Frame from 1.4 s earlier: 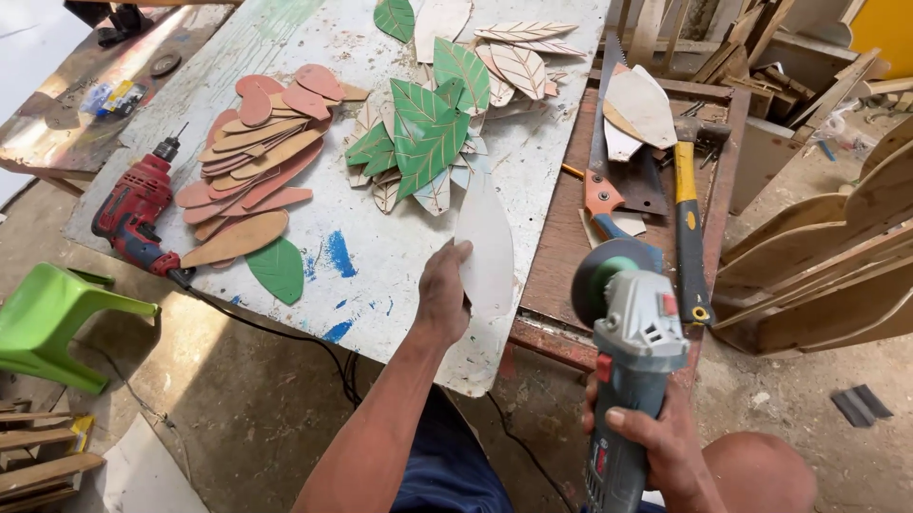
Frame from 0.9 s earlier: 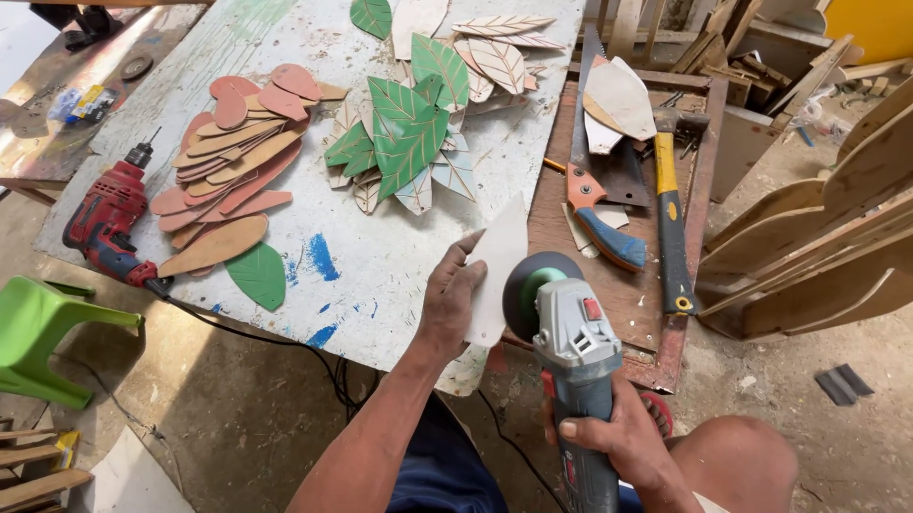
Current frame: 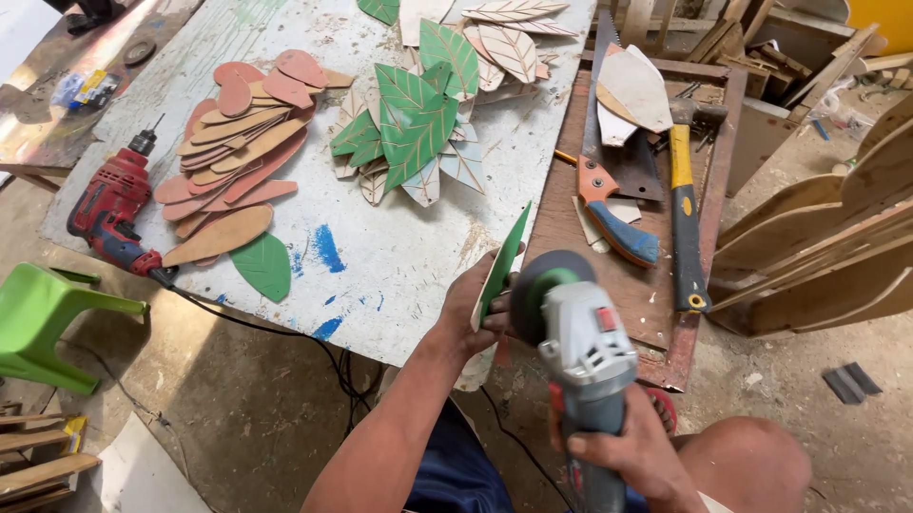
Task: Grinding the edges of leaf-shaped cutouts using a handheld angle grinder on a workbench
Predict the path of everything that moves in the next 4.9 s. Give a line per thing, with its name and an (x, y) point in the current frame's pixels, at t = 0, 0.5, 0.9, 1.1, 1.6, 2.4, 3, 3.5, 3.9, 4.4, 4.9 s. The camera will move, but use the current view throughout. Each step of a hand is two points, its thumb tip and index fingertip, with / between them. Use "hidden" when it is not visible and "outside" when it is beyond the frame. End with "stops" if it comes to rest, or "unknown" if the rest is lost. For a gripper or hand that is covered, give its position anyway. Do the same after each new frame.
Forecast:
gray and blue angle grinder: (589, 382) (598, 376) (637, 358) (637, 359) (596, 377) (606, 376) (622, 366) (617, 372) (589, 363) (447, 272) (448, 268)
green leaf cutout with white back: (501, 266) (496, 332) (472, 296) (464, 259) (482, 275) (472, 260) (408, 261) (423, 299) (432, 302) stops
left hand: (507, 257)/(521, 249) (521, 296)/(530, 301) (463, 273)/(496, 274) (448, 253)/(447, 241) (476, 273)/(470, 264) (464, 253)/(455, 247) (400, 288)/(400, 234) (441, 320)/(396, 271) (397, 292)/(384, 269) (430, 340)/(417, 310) (429, 340)/(415, 310)
right hand: (566, 444)/(556, 397) (575, 426)/(567, 380) (617, 383)/(610, 346) (620, 391)/(603, 359) (580, 418)/(560, 382) (595, 411)/(573, 379) (605, 400)/(590, 371) (600, 411)/(587, 375) (565, 411)/(576, 372) (407, 291)/(429, 272) (410, 286)/(435, 267)

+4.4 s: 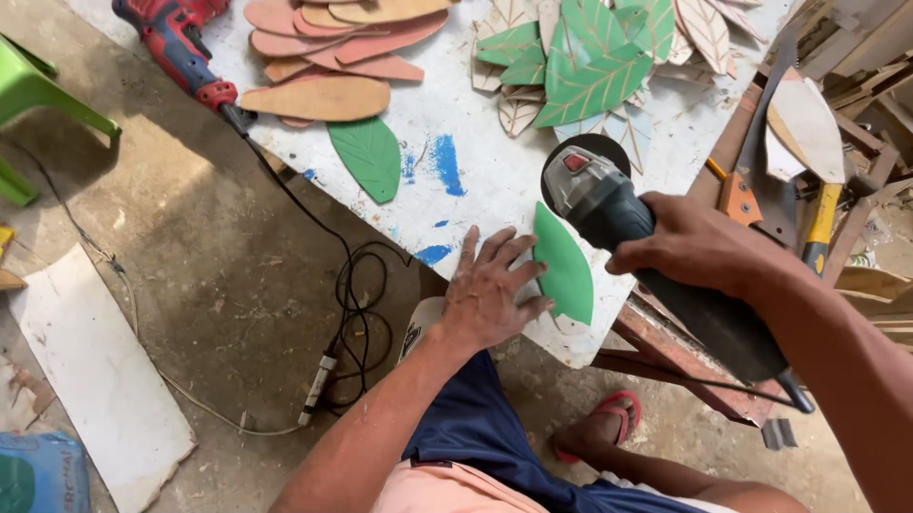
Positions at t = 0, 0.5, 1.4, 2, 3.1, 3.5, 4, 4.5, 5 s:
gray and blue angle grinder: (663, 259) (648, 252) (658, 268) (675, 320) (698, 415) (734, 494) (726, 387) (748, 367) (685, 417)
green leaf cutout with white back: (562, 266) (562, 266) (562, 266) (562, 266) (562, 266) (562, 266) (572, 281) (606, 289) (604, 298)
left hand: (550, 306)/(544, 270) (548, 306)/(543, 270) (547, 308)/(535, 274) (546, 309)/(532, 280) (541, 296)/(529, 279) (528, 250)/(528, 224) (592, 329)/(535, 255) (580, 312)/(582, 275) (594, 308)/(595, 285)
right hand: (609, 263)/(622, 247) (597, 254)/(617, 241) (609, 282)/(627, 263) (618, 326)/(627, 296) (638, 423)/(649, 398) outside/(703, 457) (690, 403)/(691, 364) (708, 376)/(718, 347) (650, 432)/(663, 400)

